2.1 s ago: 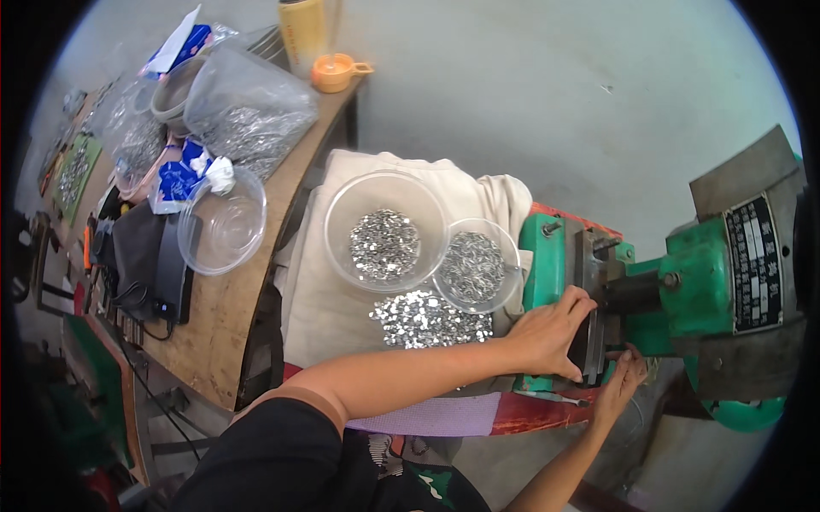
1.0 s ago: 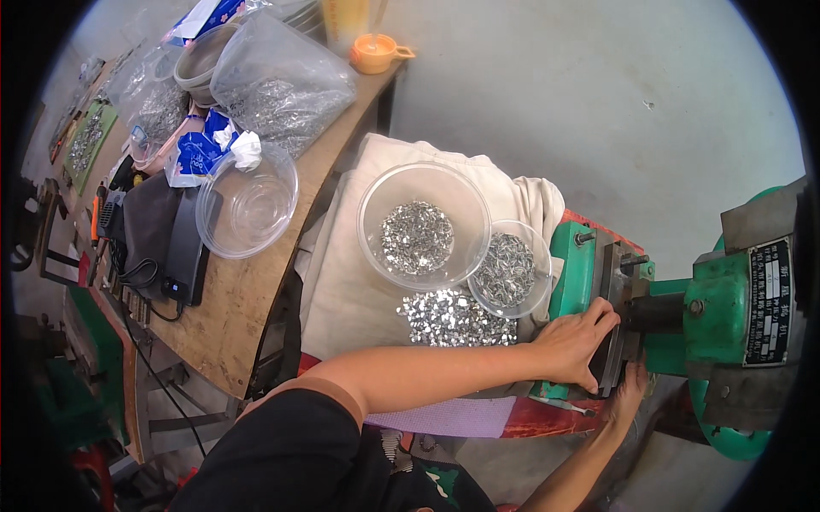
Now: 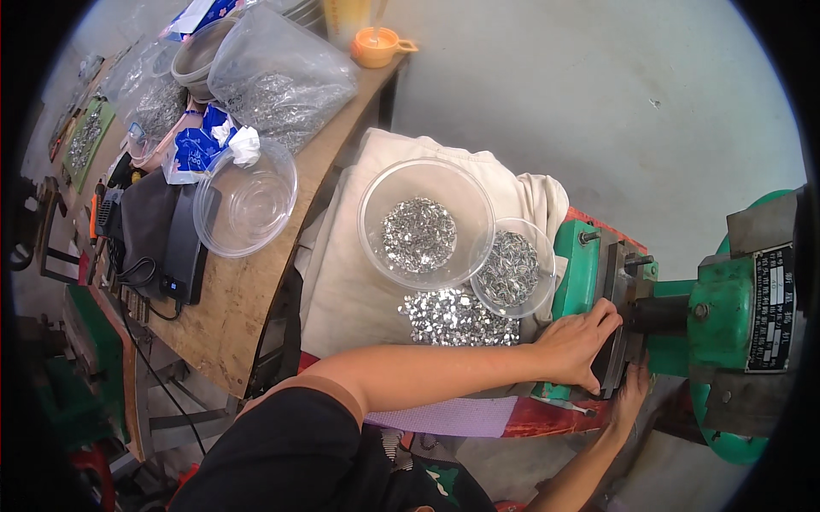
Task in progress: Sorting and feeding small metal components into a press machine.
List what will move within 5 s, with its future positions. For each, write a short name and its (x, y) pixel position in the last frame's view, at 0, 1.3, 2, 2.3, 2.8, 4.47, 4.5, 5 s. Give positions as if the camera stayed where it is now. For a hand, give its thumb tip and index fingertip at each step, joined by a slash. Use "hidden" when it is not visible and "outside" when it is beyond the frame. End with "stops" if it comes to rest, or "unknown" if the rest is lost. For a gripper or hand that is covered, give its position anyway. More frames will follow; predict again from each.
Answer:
slotted dark steel die bar: (603, 356) (539, 402) (464, 221) (426, 398) (401, 405) (416, 405) stops
flat dark steel cover strip: hidden (546, 412) (501, 298) (486, 413) (491, 410) (497, 396) stops
left hand: (588, 390)/(615, 321) (552, 389)/(533, 388) (435, 237)/(440, 218) (400, 399)/(402, 394) (371, 410)/(373, 391) (403, 364)/(410, 356) (400, 365)/(406, 357) (385, 370)/(391, 360)
right hand: (636, 360)/(636, 342) (544, 430)/(551, 415) (542, 305)/(554, 293) (527, 414)/(529, 414) (507, 418)/(520, 414) (418, 422)/(425, 403) (422, 421)/(429, 403) (429, 383)/(432, 369)

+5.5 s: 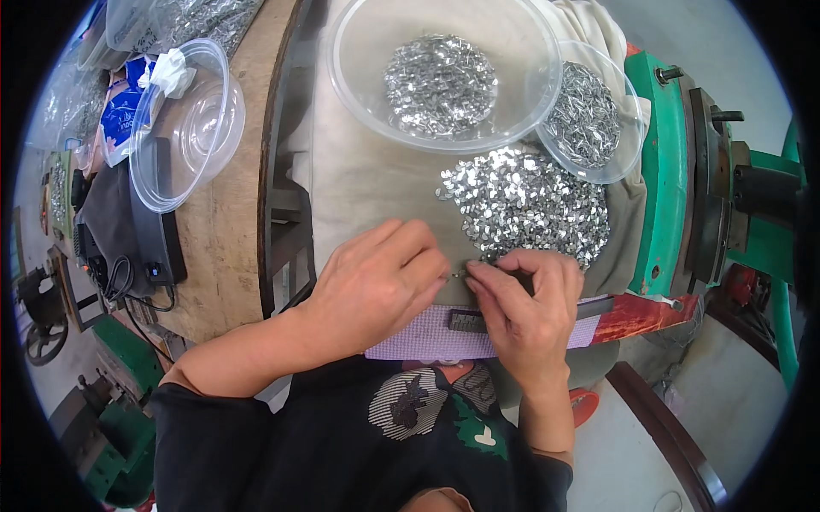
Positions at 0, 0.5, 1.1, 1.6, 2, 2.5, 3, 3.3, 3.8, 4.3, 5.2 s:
left hand: (432, 286)/(435, 272) (442, 284)/(445, 272) (442, 329)/(444, 318) (446, 335)/(446, 317) (442, 336)/(447, 314) (438, 334)/(445, 309) (445, 327)/(447, 315) (434, 292)/(434, 283) (412, 279)/(426, 266) (424, 290)/(427, 279) (435, 301)/(435, 291)
right hand: (476, 286)/(480, 271) (486, 336)/(495, 326) (501, 295)/(510, 283) (497, 297)/(507, 288) (475, 329)/(483, 317) (484, 283)/(490, 273) (481, 333)/(486, 320) (493, 276)/(493, 260) (493, 325)/(501, 316) (501, 288)/(504, 275) (491, 281)/(496, 274)

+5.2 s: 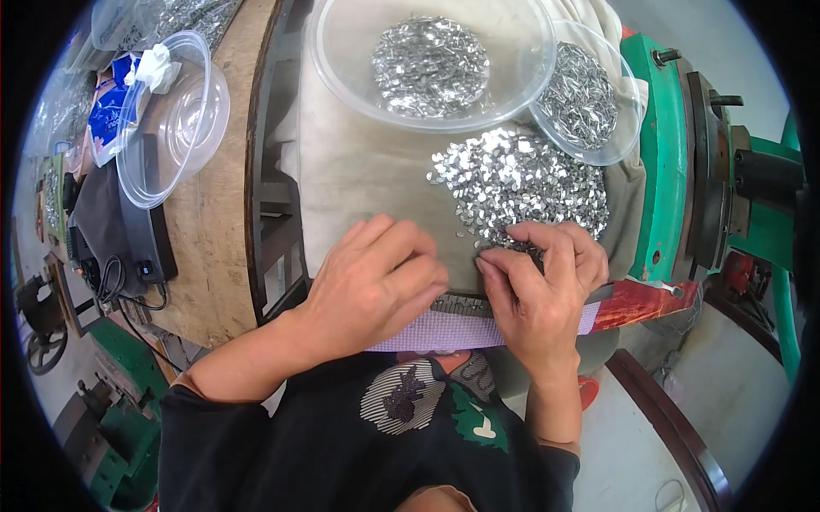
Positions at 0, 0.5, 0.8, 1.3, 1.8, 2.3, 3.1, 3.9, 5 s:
left hand: (431, 290)/(430, 279) (438, 319)/(441, 301) (439, 320)/(442, 301) (431, 321)/(439, 296) (435, 320)/(437, 306) (442, 318)/(442, 305) (438, 326)/(446, 302) (441, 327)/(439, 306) (451, 328)/(453, 312)
right hand: (487, 268)/(493, 261) (484, 314)/(495, 307) (479, 313)/(484, 301) (490, 270)/(494, 262) (488, 325)/(494, 313) (487, 263)/(494, 253) (496, 320)/(500, 309) (494, 312)/(503, 306) (493, 270)/(498, 264)

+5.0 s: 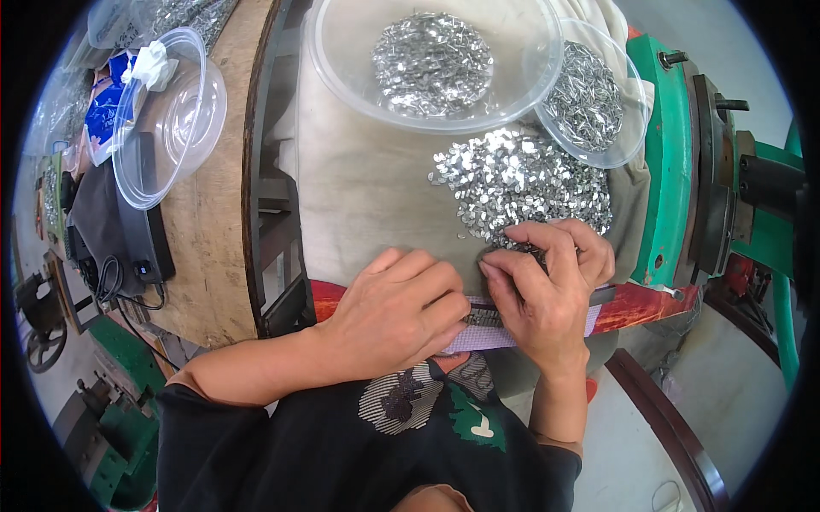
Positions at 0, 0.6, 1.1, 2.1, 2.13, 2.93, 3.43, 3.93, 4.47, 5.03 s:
slotted dark steel die bar: (482, 316) (480, 319) (480, 318) (489, 319) (490, 320) (487, 320) (495, 320) (474, 317) (467, 315) (476, 289)
left hand: (450, 329)/(452, 314) (444, 335)/(452, 310) (451, 338)/(456, 316) (465, 333)/(467, 321) (465, 333)/(467, 321) (463, 335)/(465, 321) (466, 337)/(470, 319) (442, 341)/(443, 311) (408, 322)/(415, 301) (422, 299)/(430, 277)
right hand: (493, 271)/(498, 266) (500, 301)/(505, 292) (496, 285)/(501, 280) (479, 254)/(475, 238) (478, 253)/(475, 237) (495, 334)/(502, 326) (501, 338)/(508, 328) (488, 337)/(501, 316) (491, 332)/(504, 314) (499, 312)/(513, 291)

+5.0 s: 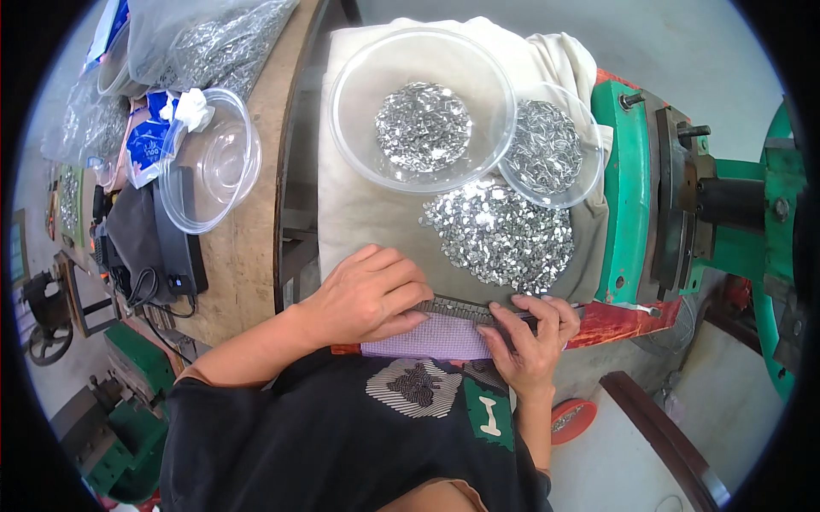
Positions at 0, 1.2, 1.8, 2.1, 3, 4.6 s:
slotted dark steel die bar: (461, 310) (469, 310) (468, 310) (445, 304) (451, 303) (450, 311)
left hand: (416, 317)/(422, 299) (430, 312)/(431, 304) (440, 315)/(440, 303) (414, 313)/(414, 289) (398, 308)/(407, 286) (398, 317)/(407, 297)

